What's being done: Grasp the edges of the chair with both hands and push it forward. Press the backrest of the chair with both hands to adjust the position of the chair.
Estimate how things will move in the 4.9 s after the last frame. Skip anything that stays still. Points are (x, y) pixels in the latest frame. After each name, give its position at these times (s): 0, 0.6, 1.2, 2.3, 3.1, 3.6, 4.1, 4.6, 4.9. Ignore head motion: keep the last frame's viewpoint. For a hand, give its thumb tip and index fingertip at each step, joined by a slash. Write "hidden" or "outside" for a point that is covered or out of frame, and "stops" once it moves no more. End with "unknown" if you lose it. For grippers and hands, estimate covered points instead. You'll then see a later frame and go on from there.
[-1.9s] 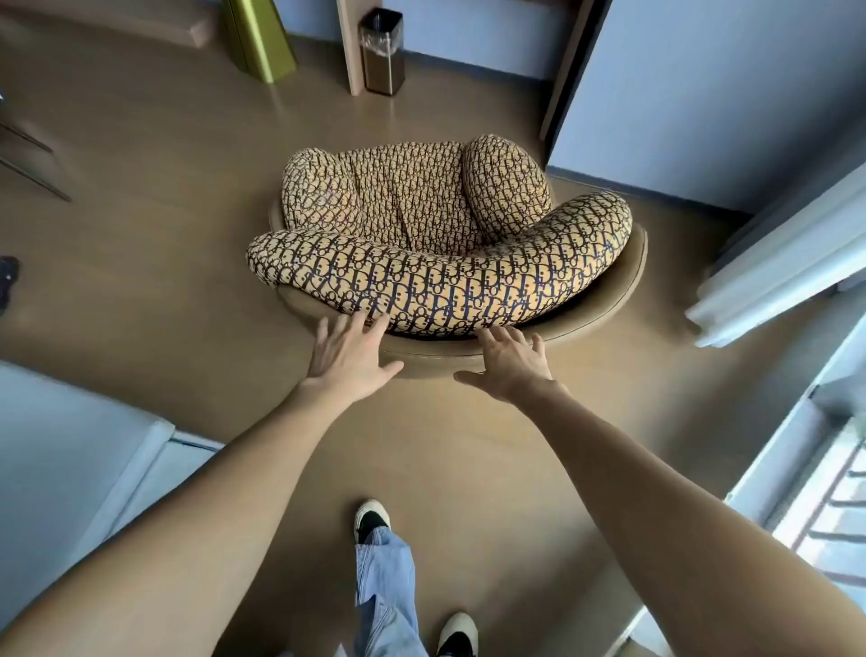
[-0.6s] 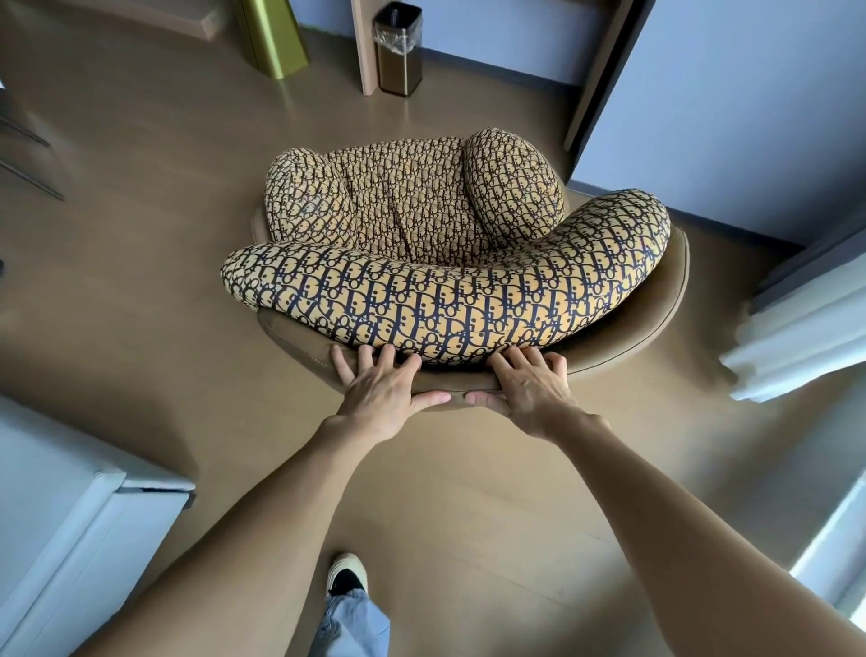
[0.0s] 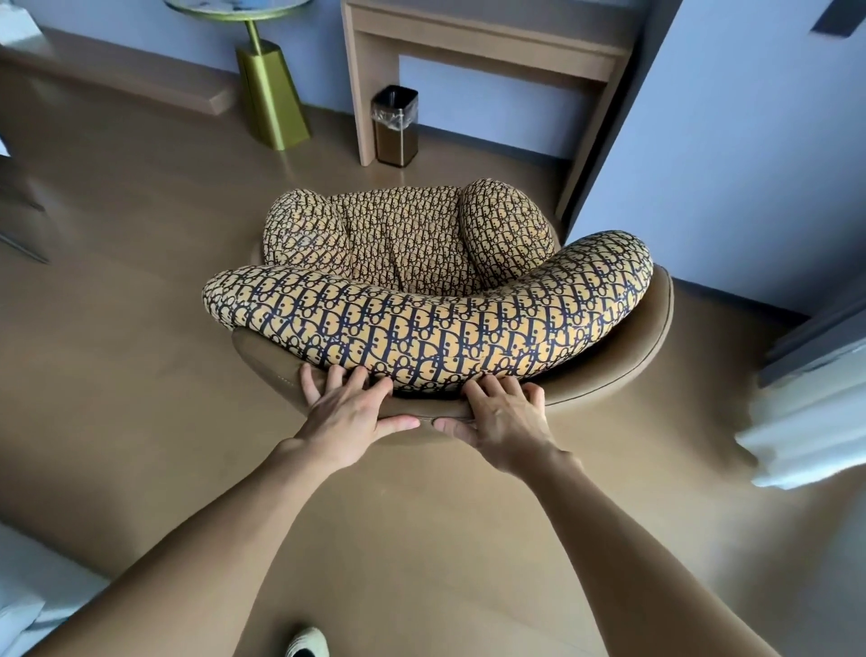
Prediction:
patterned armchair with tan leather shell: (433, 301) (428, 233) (432, 184) (449, 153) (453, 174) stops
left hand: (418, 419)/(383, 398) (398, 291)/(376, 288) (396, 204)/(383, 210) (407, 139)/(396, 149) (341, 82)/(337, 31) outside outside (262, 7)/outside (294, 58)/(317, 48)
right hand: (438, 419)/(471, 402) (414, 293)/(447, 298) (409, 204)/(439, 220) (416, 137)/(441, 156) (399, 91)/(427, 66) outside outside (292, 29)/(316, 35) (308, 83)/(327, 90)

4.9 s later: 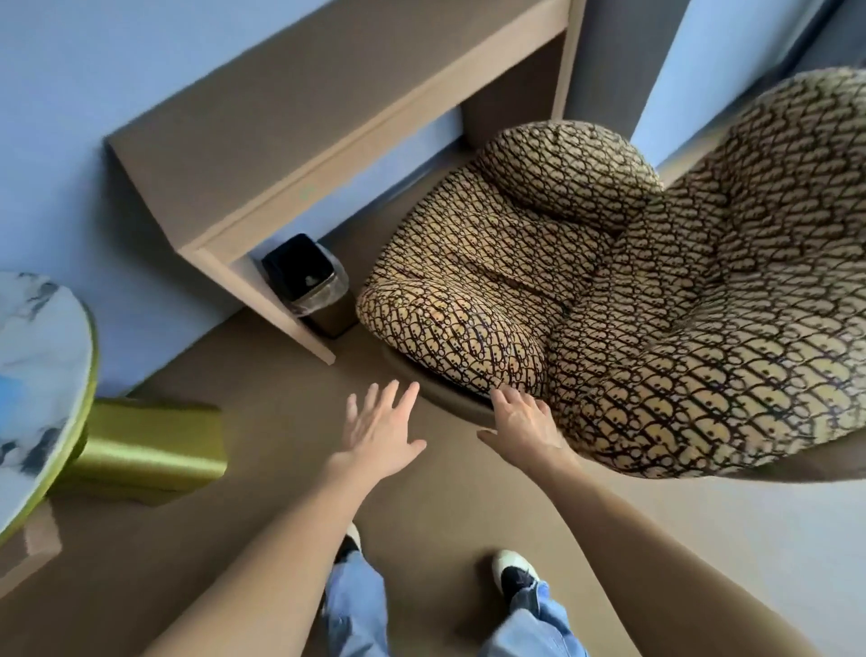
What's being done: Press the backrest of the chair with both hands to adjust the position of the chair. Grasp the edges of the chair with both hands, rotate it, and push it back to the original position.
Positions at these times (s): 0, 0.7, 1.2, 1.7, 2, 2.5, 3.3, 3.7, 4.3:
patterned armchair with tan leather shell: (602, 298) (566, 306) (572, 295) (562, 301) (547, 308) (547, 307) (560, 305) stops
left hand: (424, 434)/(412, 375) (414, 384)/(418, 360) (401, 369)/(405, 340) (389, 372)/(395, 347) (375, 371)/(373, 353) (374, 363)/(384, 334) (285, 454)/(318, 389) (467, 515)/(526, 426) (793, 416)/(858, 347)
right hand: (476, 430)/(495, 401) (441, 406)/(463, 389) (419, 382)/(435, 373) (408, 388)/(425, 375) (394, 386)/(410, 374) (395, 382)/(409, 372) (354, 519)/(408, 460) (586, 634)/(681, 563) outside

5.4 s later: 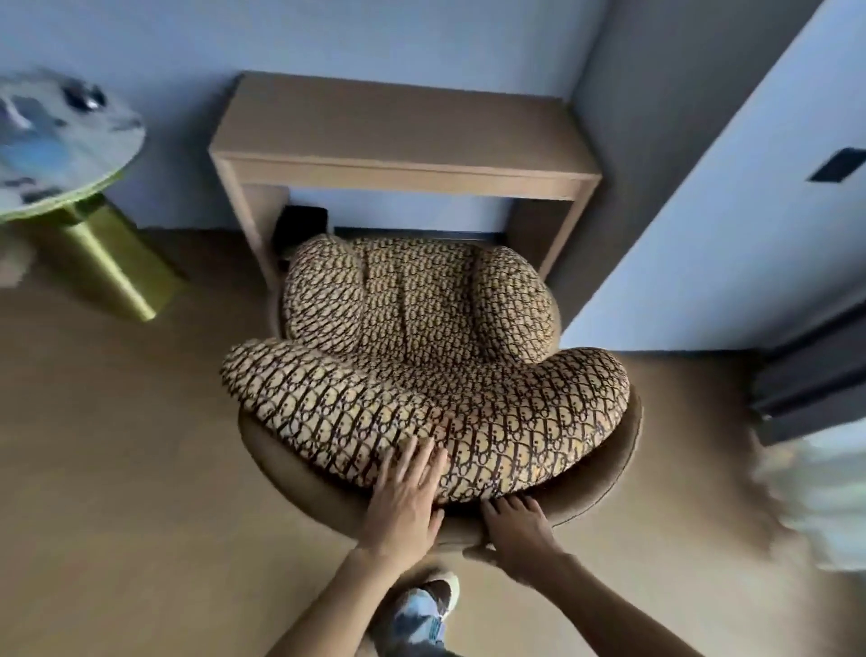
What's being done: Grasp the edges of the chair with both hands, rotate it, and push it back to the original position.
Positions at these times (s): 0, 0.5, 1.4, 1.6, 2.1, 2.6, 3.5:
patterned armchair with tan leather shell: (433, 382) (423, 383) (428, 382) (427, 379) (432, 346) (433, 303) (422, 276)
left hand: (443, 511)/(443, 449) (426, 553)/(401, 504) (423, 494)/(382, 511) (416, 497)/(389, 505) (418, 444)/(396, 458) (420, 370)/(402, 383) (417, 327)/(406, 344)
right hand: (461, 552)/(482, 503) (500, 550)/(509, 499) (556, 486)/(563, 504) (560, 484)/(564, 501) (553, 434)/(555, 449) (545, 364)/(545, 377) (535, 323)/(536, 335)

